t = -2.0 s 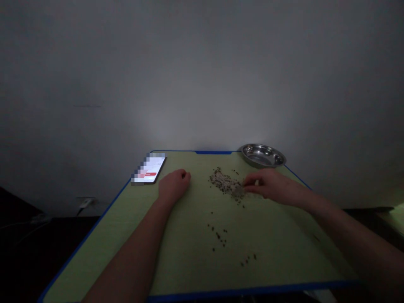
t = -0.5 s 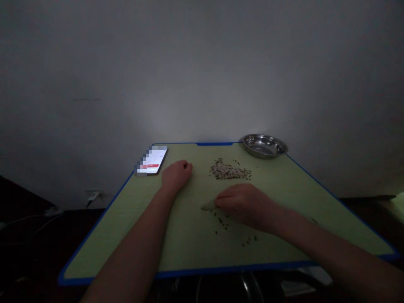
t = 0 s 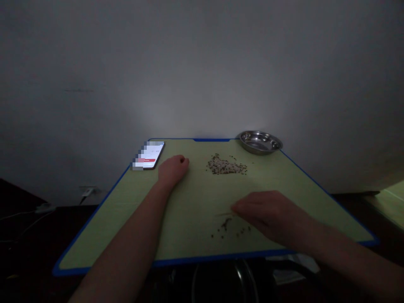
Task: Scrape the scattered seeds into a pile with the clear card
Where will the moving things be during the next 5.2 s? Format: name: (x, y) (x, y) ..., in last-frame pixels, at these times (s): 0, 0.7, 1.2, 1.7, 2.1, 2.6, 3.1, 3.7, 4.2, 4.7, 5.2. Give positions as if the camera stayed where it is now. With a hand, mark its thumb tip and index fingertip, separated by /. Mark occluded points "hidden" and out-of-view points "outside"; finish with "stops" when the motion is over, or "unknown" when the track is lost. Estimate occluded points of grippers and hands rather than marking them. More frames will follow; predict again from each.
clear plastic protractor card: (229, 214) (238, 216) (204, 218) (216, 222) (242, 203) (229, 221) (233, 236) (234, 242) (245, 217) (255, 217) (261, 167)
small bunch of dark seeds: (227, 228) (227, 232) (215, 238) (222, 237) (229, 233) (230, 235) (231, 250) hidden hidden hidden hidden
right hand: (242, 212)/(230, 214) (236, 207)/(233, 211) (207, 211)/(201, 204) (219, 215)/(213, 207) (243, 196)/(239, 197) (226, 213)/(221, 214) (227, 228)/(224, 230) (227, 236)/(225, 237) (243, 208)/(244, 212) (261, 206)/(260, 211) (265, 162)/(263, 167)

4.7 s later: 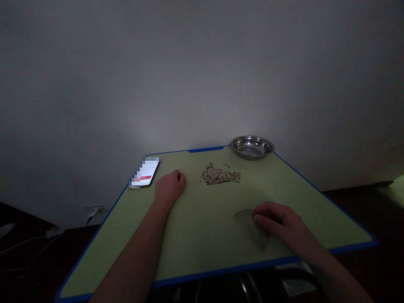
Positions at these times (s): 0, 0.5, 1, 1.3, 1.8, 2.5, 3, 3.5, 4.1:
clear plastic protractor card: (251, 227) (256, 172) (242, 168) (230, 170) (222, 157) (237, 181) (235, 192) (246, 176) (242, 187)
right hand: (254, 216)/(256, 221) (260, 167)/(259, 172) (243, 164)/(241, 166) (230, 165)/(230, 168) (226, 155)/(225, 157) (243, 177)/(242, 181) (238, 187)/(230, 182) (247, 176)/(242, 172) (241, 180)/(237, 182)

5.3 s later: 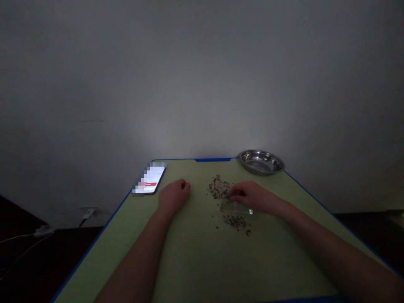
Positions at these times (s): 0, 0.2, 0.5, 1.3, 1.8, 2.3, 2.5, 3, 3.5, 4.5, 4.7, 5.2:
clear plastic protractor card: (235, 207) (225, 195) (229, 189) (225, 191) (210, 189) (215, 187) (218, 188) (219, 187) (216, 159) (248, 193) (257, 197) (235, 174)
right hand: (234, 198)/(231, 200) (226, 192)/(223, 193) (230, 184)/(227, 186) (228, 188)/(224, 189) (213, 186)/(211, 184) (216, 181)/(213, 180) (218, 180)/(216, 180) (220, 180)/(217, 179) (219, 159)/(217, 159) (251, 191)/(248, 191) (256, 194)/(253, 193) (236, 172)/(234, 172)

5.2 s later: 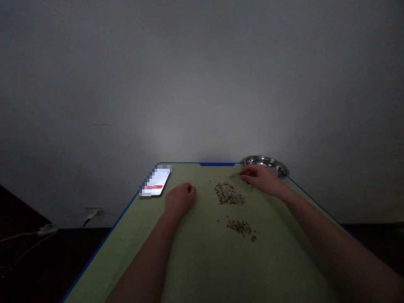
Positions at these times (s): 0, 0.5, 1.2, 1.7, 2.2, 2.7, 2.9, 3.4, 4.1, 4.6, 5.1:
clear plastic protractor card: (241, 179) (239, 170) (240, 178) (232, 173) (222, 174) (209, 175) (204, 176) (200, 188) (195, 193) (196, 210) (211, 229)
left hand: (192, 187)/(190, 194) (192, 188)/(191, 195) (193, 188)/(191, 194) (193, 188)/(191, 195) (192, 189)/(190, 196) (187, 183)/(188, 188) (178, 186)/(183, 179) (177, 184)/(183, 179) (179, 182)/(182, 179) (179, 182)/(183, 178) (181, 181)/(185, 178)
right hand: (242, 177)/(239, 177) (242, 172)/(237, 168) (243, 173)/(242, 176) (233, 169)/(233, 169) (221, 170)/(223, 170) (208, 172)/(210, 172) (203, 174)/(205, 174) (194, 184)/(195, 182) (186, 189)/(187, 188) (190, 208)/(190, 205) (204, 226)/(203, 223)

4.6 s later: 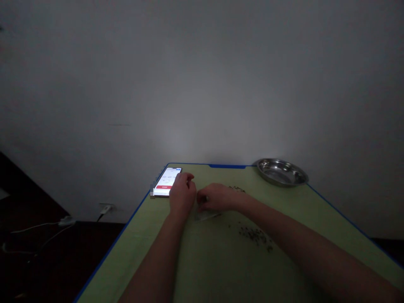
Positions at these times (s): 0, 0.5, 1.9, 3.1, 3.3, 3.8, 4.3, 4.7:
clear plastic protractor card: (206, 212) (222, 233) (281, 241) (262, 247) (261, 245) (260, 247) (259, 230) (275, 225)
left hand: (189, 182)/(193, 178) (191, 181)/(195, 179) (195, 185)/(199, 183) stops
right hand: (200, 210)/(199, 206) (215, 229)/(213, 226) (277, 239)/(278, 245) (257, 239)/(257, 243) (257, 235)/(257, 240) (256, 239)/(256, 244) (259, 221)/(260, 228) (271, 217)/(277, 226)

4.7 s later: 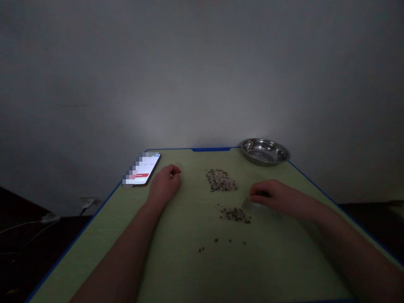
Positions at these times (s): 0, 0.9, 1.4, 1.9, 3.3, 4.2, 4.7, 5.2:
clear plastic protractor card: (254, 205) (272, 220) (268, 219) (267, 219) (265, 221) (263, 221) (257, 219) (236, 211)
right hand: (250, 198)/(256, 205) (257, 211)/(260, 216) (253, 209)/(255, 215) (251, 209)/(254, 215) (249, 209)/(255, 215) (246, 209)/(251, 215) (241, 208)/(245, 214) (230, 206)/(235, 210)

